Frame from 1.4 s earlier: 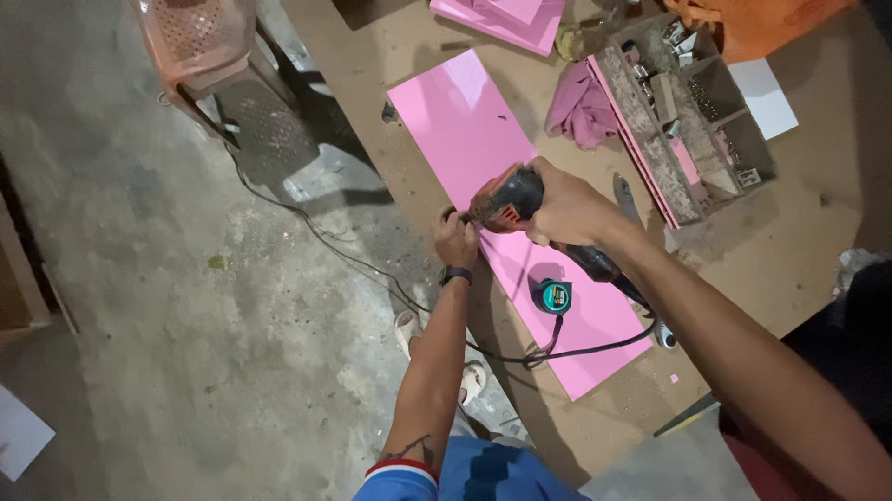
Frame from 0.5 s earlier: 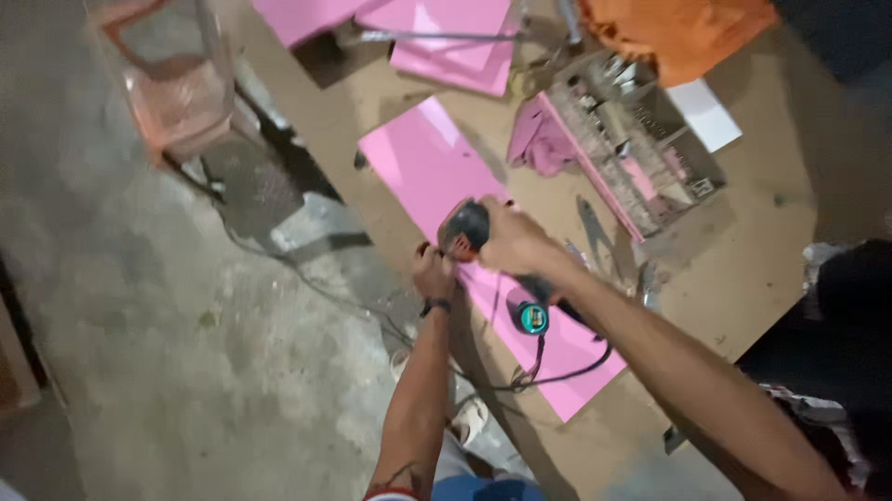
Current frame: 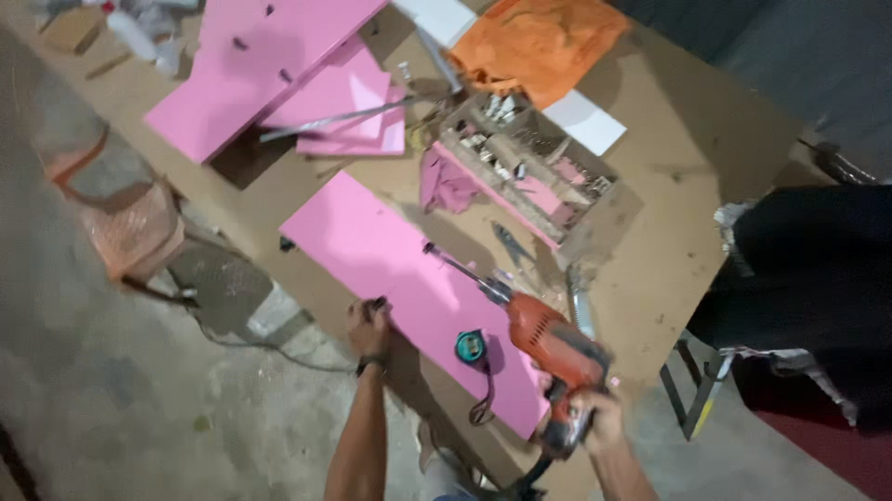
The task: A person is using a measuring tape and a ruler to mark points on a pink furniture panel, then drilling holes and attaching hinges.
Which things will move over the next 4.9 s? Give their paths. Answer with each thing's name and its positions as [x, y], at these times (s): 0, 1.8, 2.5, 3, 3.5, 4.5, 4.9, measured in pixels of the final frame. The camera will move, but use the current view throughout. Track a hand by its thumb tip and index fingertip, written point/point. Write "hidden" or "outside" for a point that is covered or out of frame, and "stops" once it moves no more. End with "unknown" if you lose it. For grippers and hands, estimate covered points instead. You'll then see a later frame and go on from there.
orange electric drill: [555, 348] hidden [580, 377] [541, 431] [527, 423] [427, 286] [404, 277]
small metal screw: hidden hidden hidden [386, 364] [389, 362] [355, 291] [352, 299]
left hand: [389, 309]/[376, 307] [574, 196]/[567, 202] [464, 269]/[470, 273] [392, 371]/[401, 379] [390, 355]/[396, 367] [391, 305]/[381, 295] [389, 306]/[383, 295]

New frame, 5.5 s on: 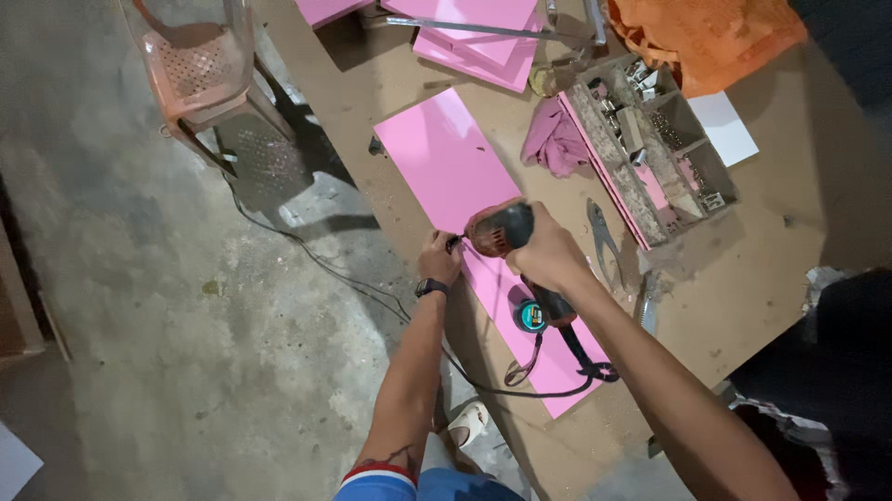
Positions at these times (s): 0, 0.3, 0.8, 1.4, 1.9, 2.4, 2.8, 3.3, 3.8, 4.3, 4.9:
orange electric drill: [503, 231] [494, 222] [487, 224] [492, 221] [483, 221] [484, 220] [479, 224] [553, 245] [659, 411] [665, 379] [643, 370]
left hand: [461, 245]/[457, 236] [463, 244]/[458, 235] [458, 244]/[457, 237] [460, 243]/[458, 234] [458, 245]/[458, 237] [457, 245]/[458, 234] [456, 245]/[456, 236] [455, 248]/[454, 239] [455, 255]/[452, 234] [456, 266]/[447, 232] [551, 325]/[533, 293]
right hand: [516, 274]/[523, 225] [508, 264]/[515, 210] [507, 258]/[502, 209] [516, 258]/[508, 205] [508, 254]/[497, 204] [506, 255]/[500, 204] [504, 258]/[493, 209] [560, 292]/[567, 248] [644, 442]/[647, 407] [655, 407]/[653, 381] [625, 363]/[638, 362]

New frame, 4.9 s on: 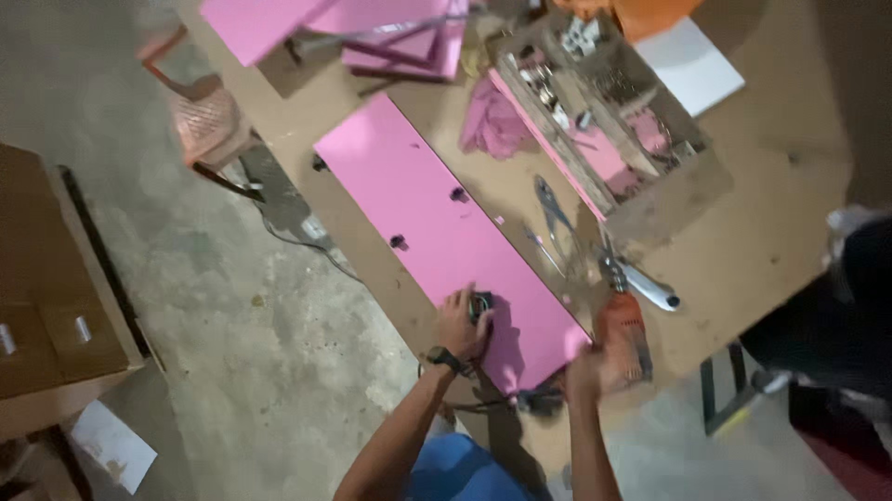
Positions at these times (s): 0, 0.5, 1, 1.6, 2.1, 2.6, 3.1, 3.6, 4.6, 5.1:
blue ballpoint pen: [544, 252] [544, 252] [493, 156] [478, 158] [477, 163] [459, 152] [410, 208] [402, 213] [499, 250] hidden
left hand: [496, 312]/[477, 282] [385, 272]/[356, 280] [383, 276]/[362, 276] [384, 275]/[366, 281] [389, 281]/[368, 286] [389, 280]/[371, 287] [386, 276]/[371, 284] [381, 273]/[365, 281] [372, 268]/[385, 285] unknown
right hand: [586, 343]/[600, 340] [543, 267]/[557, 243] [465, 144]/[470, 172] [447, 196]/[467, 196] [454, 192]/[469, 192] [430, 197]/[436, 199] [396, 238]/[400, 238] [392, 241]/[396, 241] [504, 249]/[509, 229] [485, 272]/[522, 235]

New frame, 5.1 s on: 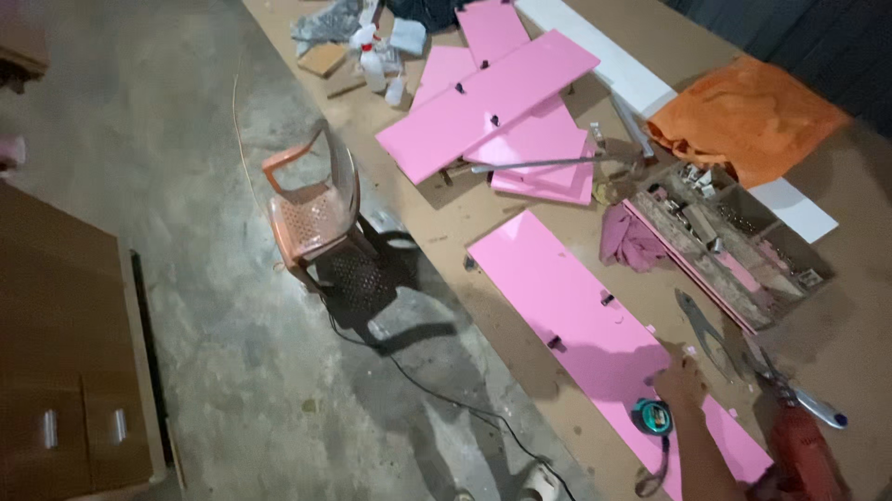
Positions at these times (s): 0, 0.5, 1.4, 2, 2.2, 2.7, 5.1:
long pink panel with black fittings: [488, 104] [488, 104] [475, 71] [487, 134] [516, 209] [485, 215] [435, 91]
teal tape measure: [652, 416] [652, 416] [652, 416] [652, 416] [652, 416] [652, 416] [727, 377]
right hand: [642, 380]/[677, 345] [658, 370]/[669, 336] [546, 357]/[565, 335] [562, 307]/[561, 298] [606, 287]/[579, 258] [519, 253]/[525, 258] [704, 365]/[747, 373]

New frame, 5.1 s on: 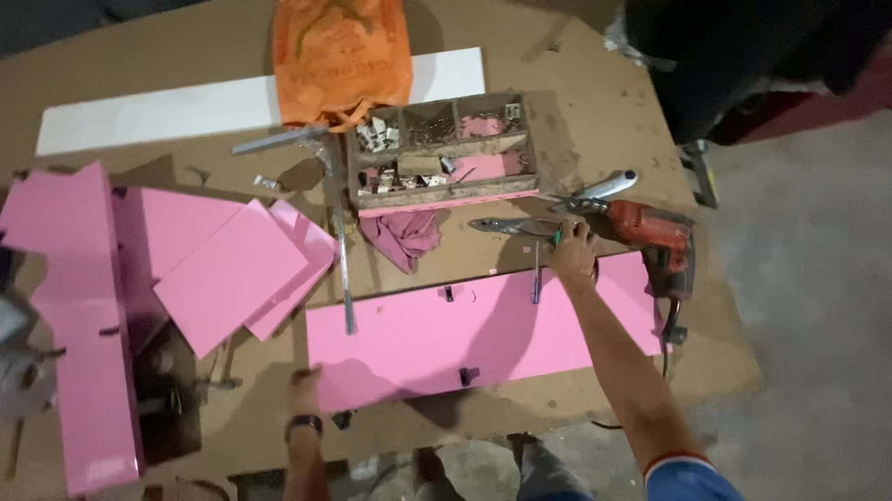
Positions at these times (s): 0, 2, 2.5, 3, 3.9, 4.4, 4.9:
long pink panel with black fittings: [481, 331] outside [457, 441] [445, 410] [443, 384] [440, 374] [429, 391]
blue ballpoint pen: [537, 274] outside [511, 381] [520, 316] hidden hidden hidden
right hand: [543, 248]/[565, 220] outside [524, 406]/[527, 398] [529, 291]/[549, 286] [511, 157]/[509, 164] [511, 167]/[503, 172] [506, 178]/[515, 176]

